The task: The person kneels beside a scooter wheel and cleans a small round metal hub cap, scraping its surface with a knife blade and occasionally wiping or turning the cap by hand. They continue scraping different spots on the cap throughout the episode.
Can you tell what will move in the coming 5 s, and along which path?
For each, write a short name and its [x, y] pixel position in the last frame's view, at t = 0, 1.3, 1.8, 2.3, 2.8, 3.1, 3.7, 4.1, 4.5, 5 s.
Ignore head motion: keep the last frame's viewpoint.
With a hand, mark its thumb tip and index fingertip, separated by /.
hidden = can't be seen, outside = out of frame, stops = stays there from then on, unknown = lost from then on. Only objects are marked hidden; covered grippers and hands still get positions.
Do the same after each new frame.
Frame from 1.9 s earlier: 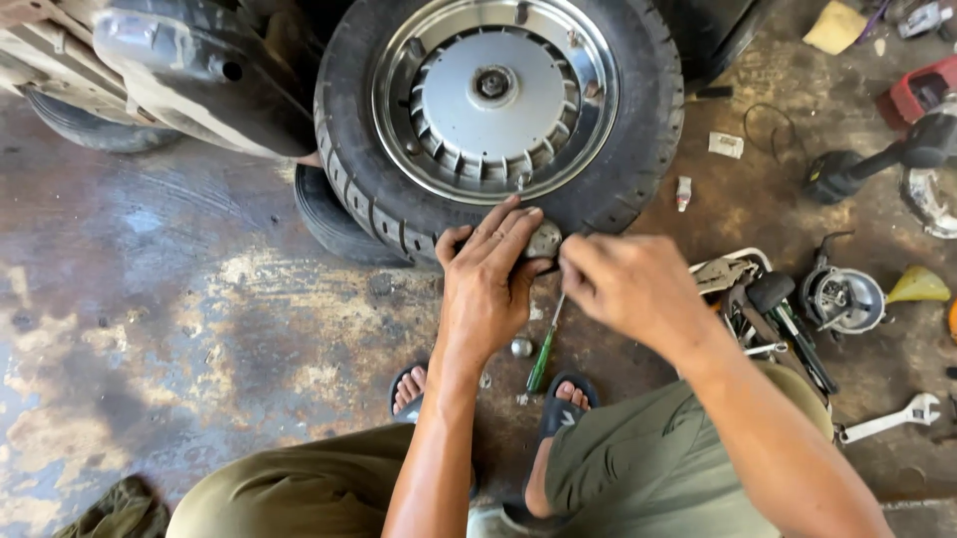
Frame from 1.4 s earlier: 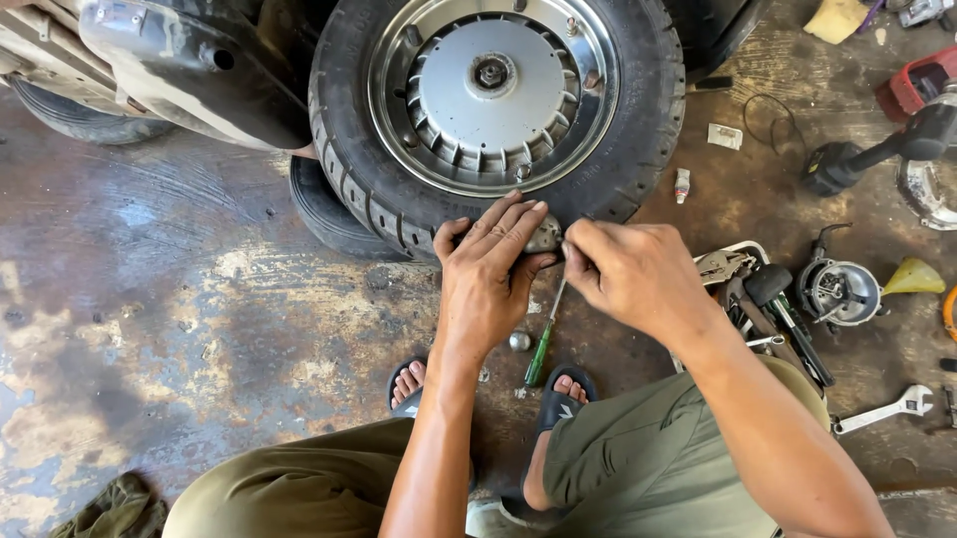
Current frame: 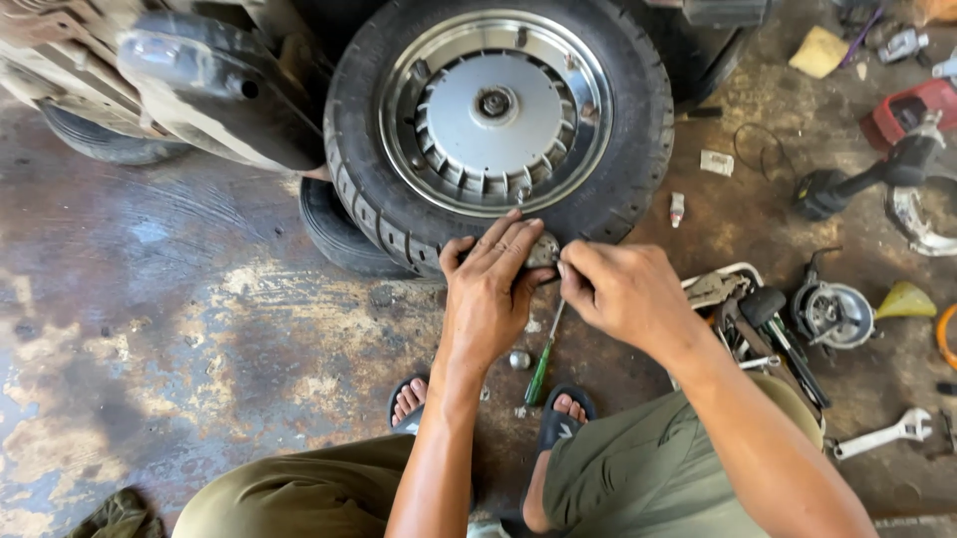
yellow utility knife: hidden [600, 274] [605, 276] [608, 300] [614, 277] [635, 286] hidden hidden hidden hidden
right hand: [568, 267]/[580, 278] [568, 264]/[576, 266] [569, 264]/[566, 269] [575, 256]/[567, 263] [567, 258]/[562, 261] [575, 252]/[577, 263] [572, 267]/[579, 271] stops

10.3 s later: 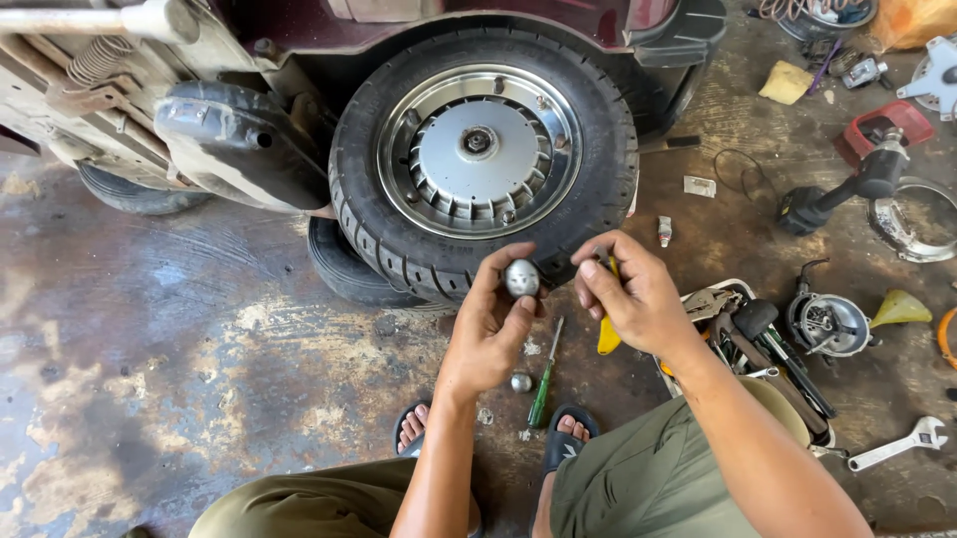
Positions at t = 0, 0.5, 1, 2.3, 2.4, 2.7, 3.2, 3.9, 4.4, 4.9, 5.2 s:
small round metal hub cap: [520, 278] [523, 294] [526, 288] [537, 290] [538, 290] [539, 290] [538, 280] [517, 272] stops
yellow utility knife: [610, 303] [606, 292] [614, 302] [612, 326] [613, 326] [614, 325] [619, 298] [607, 297] [610, 304] [602, 285] [601, 281]
left hand: [528, 302]/[527, 247] [506, 288]/[532, 263] [534, 303]/[532, 263] [552, 320]/[543, 261] [552, 318]/[544, 259] [557, 317]/[548, 257] [546, 300]/[533, 257] [534, 286]/[515, 236] [536, 290]/[518, 242] stops
right hand: [589, 265]/[575, 259] [597, 289]/[594, 244] [586, 308]/[603, 288] [569, 313]/[586, 317] [570, 310]/[587, 317] [571, 311]/[590, 312] [589, 291]/[598, 270] [562, 285]/[556, 269] [548, 273]/[541, 271] stops

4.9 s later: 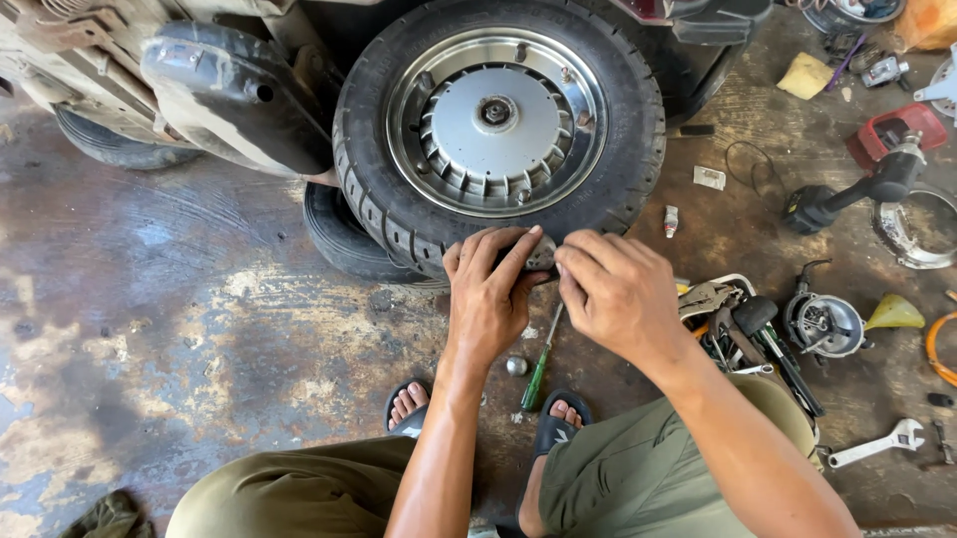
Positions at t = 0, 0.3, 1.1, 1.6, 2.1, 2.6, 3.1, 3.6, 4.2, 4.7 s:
yellow utility knife: [625, 275] [625, 271] [625, 270] [625, 275] [629, 271] [624, 272] [628, 270] [629, 271] [628, 275] [653, 262]
left hand: [552, 270]/[542, 228] [552, 272]/[540, 230] [553, 269]/[542, 228] [555, 271]/[543, 229] [554, 272]/[543, 232] [556, 270]/[545, 230] [553, 269]/[544, 226] [554, 273]/[544, 232] [553, 272]/[544, 229] [547, 271]/[560, 267]
right hand: [562, 259]/[558, 256] [565, 253]/[565, 251] [564, 255]/[559, 251] [563, 258]/[559, 254] [566, 259]/[563, 253] [562, 260]/[555, 258] [567, 257]/[564, 254] [568, 256]/[565, 251] [561, 271]/[547, 264] [620, 231]/[614, 237]

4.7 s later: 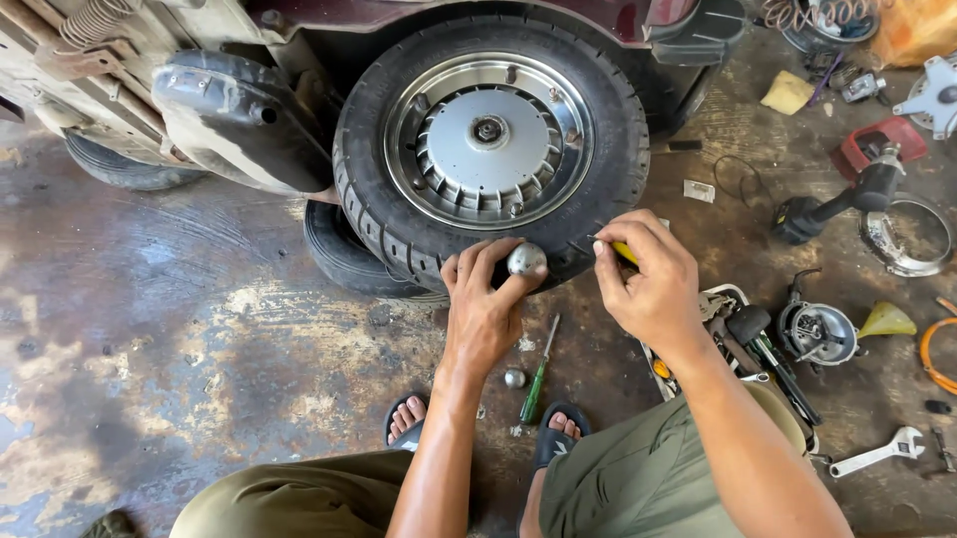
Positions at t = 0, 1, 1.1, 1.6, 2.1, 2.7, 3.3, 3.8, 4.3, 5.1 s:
yellow utility knife: [634, 266] [609, 297] [610, 296] [611, 297] [610, 298] [610, 284] stops
left hand: [534, 277]/[546, 273] [550, 281]/[533, 241] [546, 279]/[535, 245] [546, 281]/[530, 241] [542, 286]/[515, 239] [548, 282]/[533, 249] stops
right hand: [602, 237]/[596, 243] [562, 265]/[557, 268] [562, 265]/[558, 270] [561, 266]/[556, 268] [556, 265]/[549, 271] [554, 264]/[549, 263] [555, 270]/[551, 270] [554, 271]/[552, 271] [556, 270]/[554, 273] [553, 278]/[551, 278]

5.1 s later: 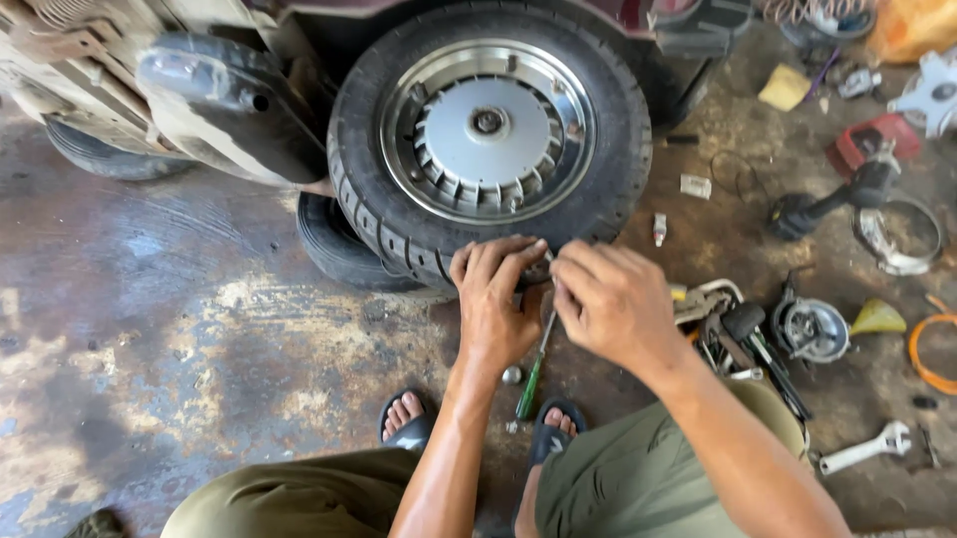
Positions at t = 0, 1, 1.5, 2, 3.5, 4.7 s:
right hand: [561, 275]/[558, 276] [558, 276]/[559, 277] [590, 252]/[585, 257] [570, 260]/[563, 262] [564, 268]/[557, 270] [565, 269]/[563, 269]

